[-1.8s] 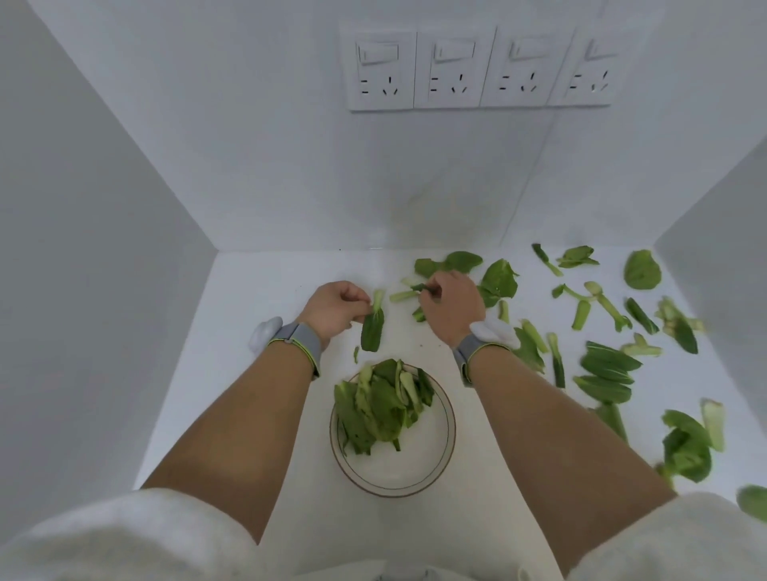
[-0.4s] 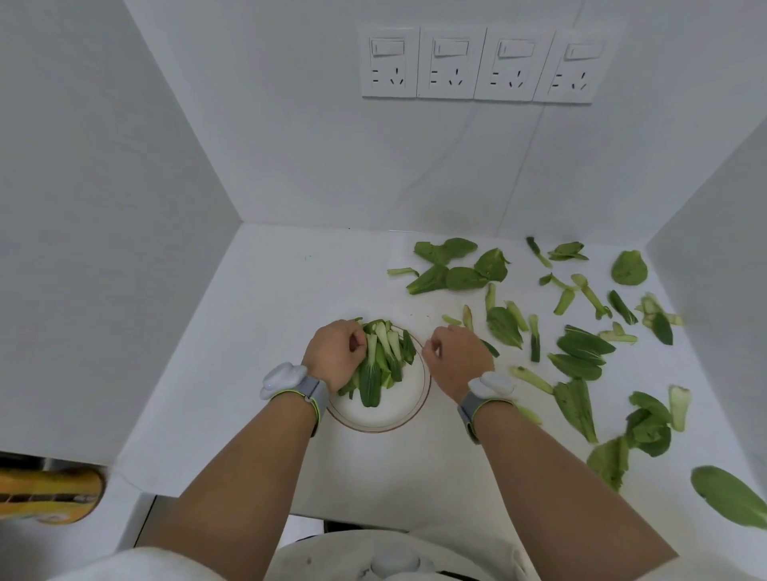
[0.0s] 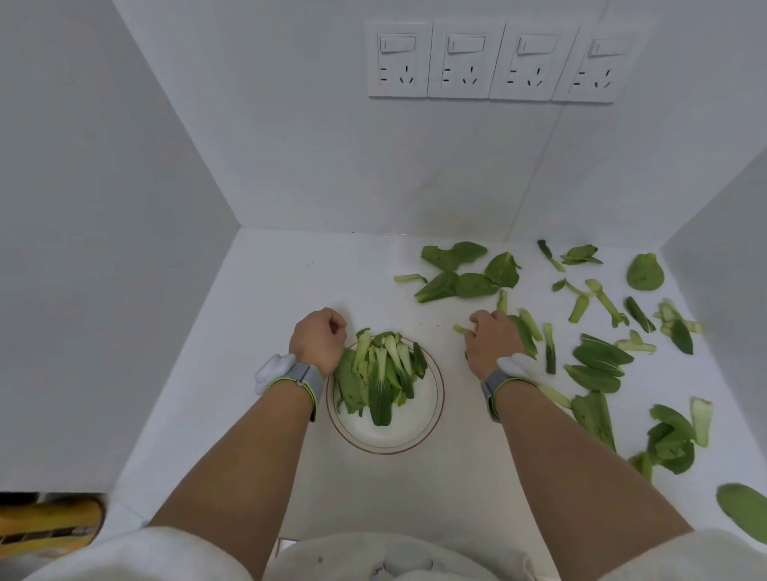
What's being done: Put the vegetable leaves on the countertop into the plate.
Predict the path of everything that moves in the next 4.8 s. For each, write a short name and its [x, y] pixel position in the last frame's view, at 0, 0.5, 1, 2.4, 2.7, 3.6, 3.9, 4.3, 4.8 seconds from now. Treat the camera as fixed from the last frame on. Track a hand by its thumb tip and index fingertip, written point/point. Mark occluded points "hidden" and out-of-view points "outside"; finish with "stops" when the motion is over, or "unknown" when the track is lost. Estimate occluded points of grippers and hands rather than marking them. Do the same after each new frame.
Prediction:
tiny green scrap: hidden [362, 329] [349, 322] hidden hidden hidden hidden hidden hidden
small pale stalk scrap: [461, 329] [447, 331] [427, 327] hidden hidden hidden hidden hidden hidden
short pale stalk: hidden hidden hidden [513, 422] [502, 434] hidden hidden hidden hidden
short green stalk: hidden hidden hidden [532, 424] [526, 420] [418, 380] hidden hidden hidden
dark oval leaf: [499, 364] [499, 364] [499, 364] [499, 364] [499, 364] [499, 364] [486, 362] [487, 394] [519, 397]
yellowish stalk: [479, 331] [479, 331] [479, 331] [479, 331] [479, 331] [479, 331] [479, 331] [479, 331] [455, 332]
left hand: [336, 328]/[343, 324] [363, 331]/[361, 330] [343, 322]/[343, 324] [482, 432]/[496, 423] [496, 449]/[487, 424] [390, 385]/[376, 385] [408, 376]/[406, 382] [459, 345]/[459, 341] [478, 344]/[491, 341]
right hand: [470, 328]/[472, 318] [451, 330]/[454, 333] [428, 331]/[431, 333] [534, 432]/[541, 420] [524, 426]/[528, 414] [454, 372]/[452, 372] [489, 369]/[503, 351] [490, 405]/[501, 408] [524, 410]/[530, 411]

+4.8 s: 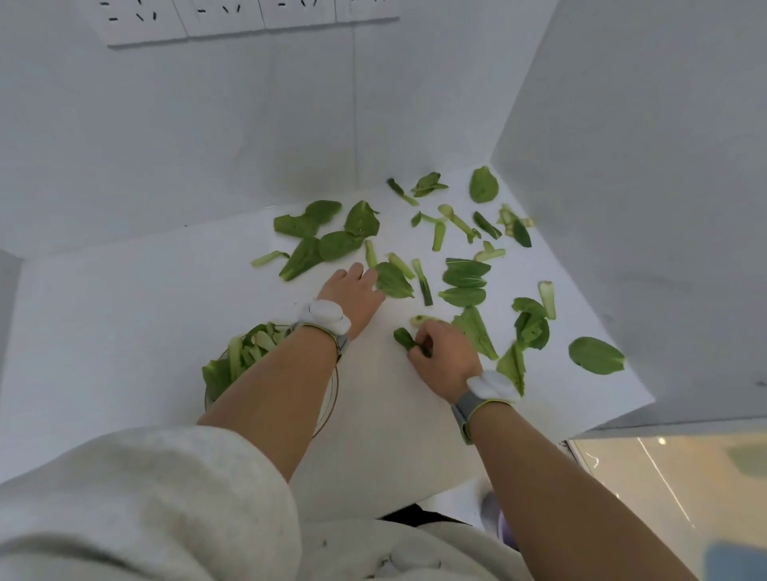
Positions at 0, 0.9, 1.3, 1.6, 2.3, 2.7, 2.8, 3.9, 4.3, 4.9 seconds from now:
dark oval leaf: [406, 339] [319, 327] [298, 355] [298, 355] [298, 355] [298, 355] [298, 355] hidden hidden hidden
yellowish stalk: [331, 300] [274, 324] [270, 339] hidden hidden hidden hidden hidden hidden hidden
long pale stalk: [425, 321] [425, 321] [425, 321] [425, 321] [425, 321] [425, 321] [442, 324] [308, 336] hidden hidden
broad tapered leaf: [475, 331] [475, 331] [475, 331] [475, 331] [475, 331] [468, 329] [467, 330] [348, 339] [297, 360] [299, 360]
left hand: [357, 303]/[369, 295] [266, 330]/[266, 315] [260, 344]/[263, 340] [260, 329]/[266, 321] [385, 338]/[408, 335] [416, 313]/[433, 311] [430, 315]/[440, 301] [304, 340]/[305, 335] [269, 383]/[264, 379] [338, 308]/[339, 312]
right hand: [415, 349]/[420, 347] [326, 339]/[330, 337] [316, 341]/[316, 345] [348, 341]/[350, 349] [476, 347]/[472, 357] [487, 318]/[488, 317] [480, 316]/[487, 316] [346, 338]/[351, 335] [304, 361]/[315, 361] [419, 319]/[422, 323]

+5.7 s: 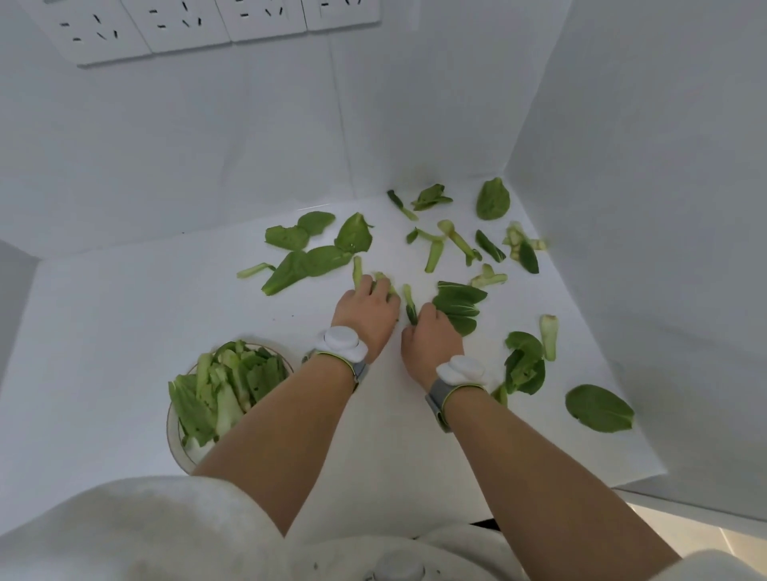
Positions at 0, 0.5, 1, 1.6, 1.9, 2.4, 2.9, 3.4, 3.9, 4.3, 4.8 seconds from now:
oval green leaf: [376, 314] [379, 321] [229, 355] [196, 427] [204, 432] [204, 432] [204, 432] [204, 432] [204, 432] [204, 432] hidden
narrow dark leaf with pale stem: [410, 305] [408, 308] [302, 325] [236, 425] hidden hidden hidden hidden hidden hidden hidden
pale stalk with thin tip: [255, 270] [255, 270] [255, 270] [255, 270] [255, 270] [255, 270] [255, 270] [258, 260] [236, 271] [214, 303] [215, 394]
folded green leaf: [285, 272] [285, 272] [285, 272] [285, 272] [285, 272] [285, 272] [285, 272] [285, 272] [271, 293] [266, 310] [268, 379]
left hand: [375, 318]/[382, 301] [377, 319]/[374, 315] [222, 363]/[220, 359] [171, 420]/[172, 429] [164, 408]/[169, 407] [200, 352]/[202, 344] [238, 299]/[245, 285] [241, 280]/[251, 272] [225, 285]/[232, 273] [207, 325]/[219, 310] [212, 396]/[216, 403]
right hand: [417, 325]/[423, 322] [413, 330]/[421, 327] [307, 343]/[312, 345] [212, 438]/[238, 431] [250, 399]/[261, 405] [325, 362]/[334, 366] [312, 331]/[315, 332] [301, 290]/[287, 271] [286, 292]/[284, 289] [265, 300]/[264, 296] [270, 361]/[268, 358]

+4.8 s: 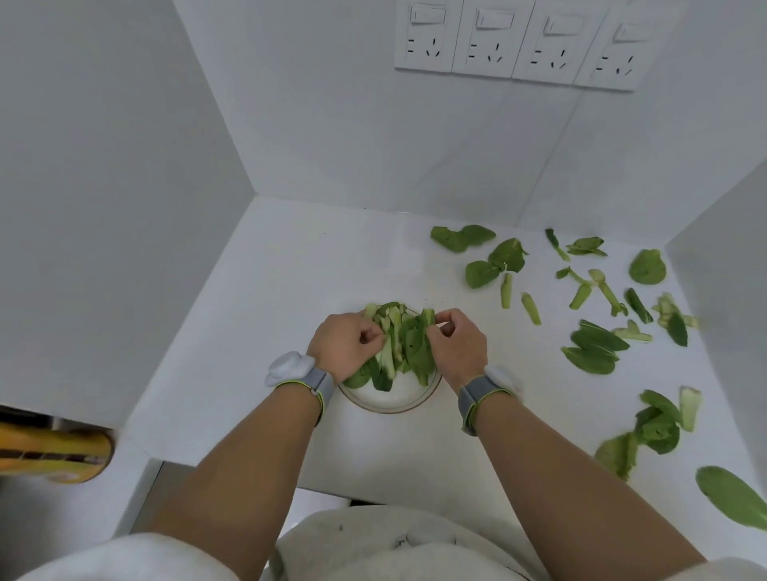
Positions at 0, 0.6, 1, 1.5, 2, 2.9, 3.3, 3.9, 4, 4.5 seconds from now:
slender light green stalk: [506, 290] [506, 290] [506, 290] [506, 290] [507, 282] [440, 277] [369, 331] hidden hidden hidden
tapered light green stalk: [531, 308] [531, 308] [531, 308] [531, 308] [520, 306] [472, 309] [411, 322] hidden hidden hidden
left hand: [383, 336]/[381, 343] [371, 345]/[371, 347] [414, 307]/[415, 311] [473, 290]/[482, 290] [519, 289]/[491, 286] [435, 294]/[434, 290] [366, 341]/[366, 343] [394, 307]/[392, 314] [407, 296]/[406, 304] [478, 279]/[468, 268]
right hand: [431, 327]/[430, 324] [431, 348]/[429, 350] [468, 337]/[469, 346] [521, 332]/[520, 334] [521, 314]/[528, 315] [468, 324]/[478, 323] [414, 333]/[418, 335] [450, 325]/[462, 340] [471, 321]/[480, 337] [480, 323]/[480, 331]

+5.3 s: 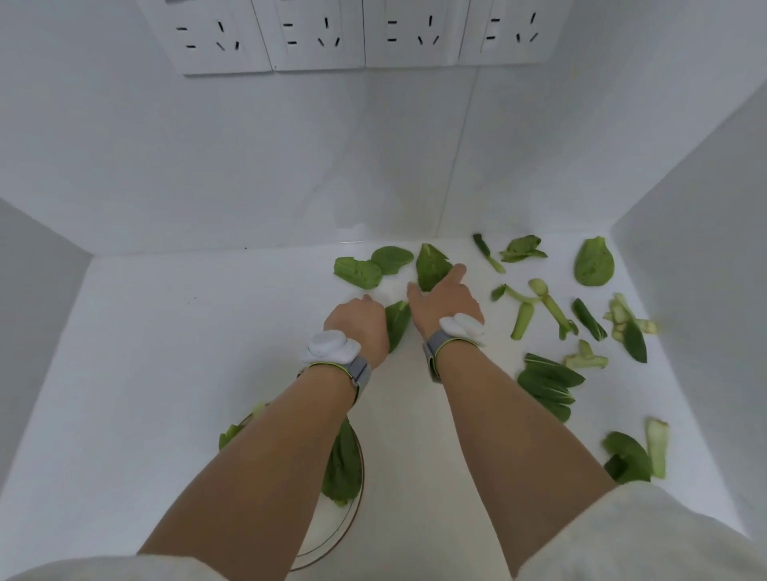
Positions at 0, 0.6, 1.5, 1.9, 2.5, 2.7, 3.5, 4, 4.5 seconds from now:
rounded green leaf: [397, 323] [392, 337] [302, 419] [240, 489] [241, 515] hidden hidden hidden hidden
pointed leaf with small holes: [431, 266] [435, 296] [342, 435] [281, 467] [293, 452] stops
notched green leaf: [357, 272] [357, 272] [357, 272] [357, 272] [357, 272] [357, 272] [357, 272] [356, 282] [339, 365]
dark rounded leaf: [392, 259] [392, 259] [392, 259] [392, 259] [392, 259] [392, 259] [392, 259] [393, 265] [394, 364]
left hand: [362, 320]/[359, 319] [371, 329]/[366, 326] [280, 434]/[285, 414] [236, 500]/[229, 478] [245, 437]/[247, 447] [274, 389]/[276, 396] [332, 311]/[341, 295] [346, 312]/[348, 301] [334, 374]/[325, 356]
right hand: [416, 282]/[458, 273] [436, 313]/[448, 324] [344, 404]/[357, 418] [279, 446]/[282, 440] [310, 431]/[313, 408] [360, 384]/[368, 395] [405, 322]/[404, 298] [395, 307]/[395, 285] [399, 370]/[400, 369]

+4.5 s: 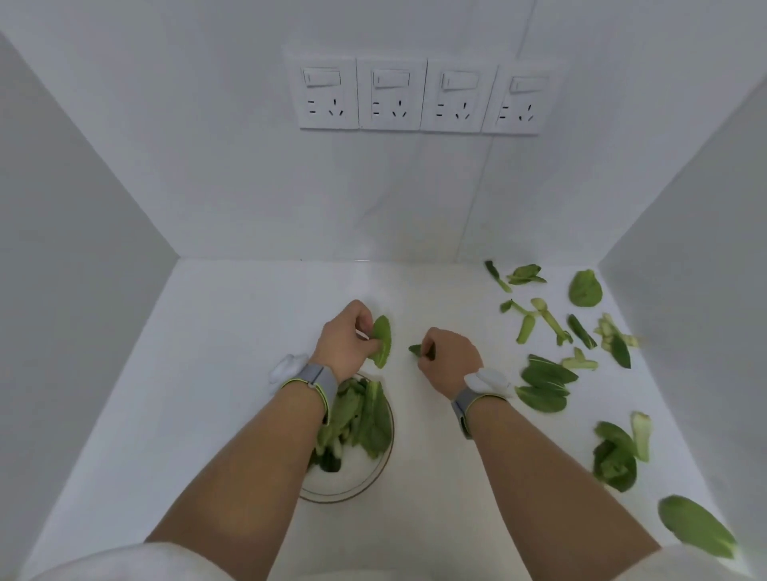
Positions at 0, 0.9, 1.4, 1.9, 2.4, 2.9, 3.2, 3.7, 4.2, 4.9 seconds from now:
white plate with brown rim: [332, 440] [332, 440] [332, 440] [335, 434] [390, 435] [437, 446] stops
notched green leaf: [380, 341] [294, 425] [301, 435] [405, 425] [405, 425] [405, 425] [405, 425] [405, 425] [405, 425] hidden
dark rounded leaf: [421, 350] [353, 403] [364, 408] [477, 440] [477, 440] [477, 440] [477, 440] [477, 440] [477, 440] hidden
yellow-green spotted leaf: [583, 500] [583, 500] [583, 500] [583, 500] [583, 500] [583, 500] [583, 500] [583, 500] [593, 514] [464, 452]
curled green leaf: [615, 452] [615, 452] [615, 452] [615, 452] [615, 452] [615, 452] [615, 452] [615, 452] [611, 459] [492, 451]
left hand: [376, 345]/[371, 330] [287, 431]/[292, 422] [295, 418]/[298, 420] [276, 403]/[268, 412] [338, 391]/[329, 404] [393, 390]/[388, 391] [445, 394]/[470, 386] [606, 488]/[581, 474] [606, 491]/[597, 490] [461, 438]/[459, 422]
right hand: [424, 355]/[425, 355] [348, 380]/[354, 380] [364, 414]/[362, 407] [399, 409]/[400, 411] [457, 424]/[451, 433] [512, 450]/[502, 452] [596, 457]/[582, 469] [642, 484]/[627, 448] [655, 466]/[634, 455] [527, 417]/[522, 435]

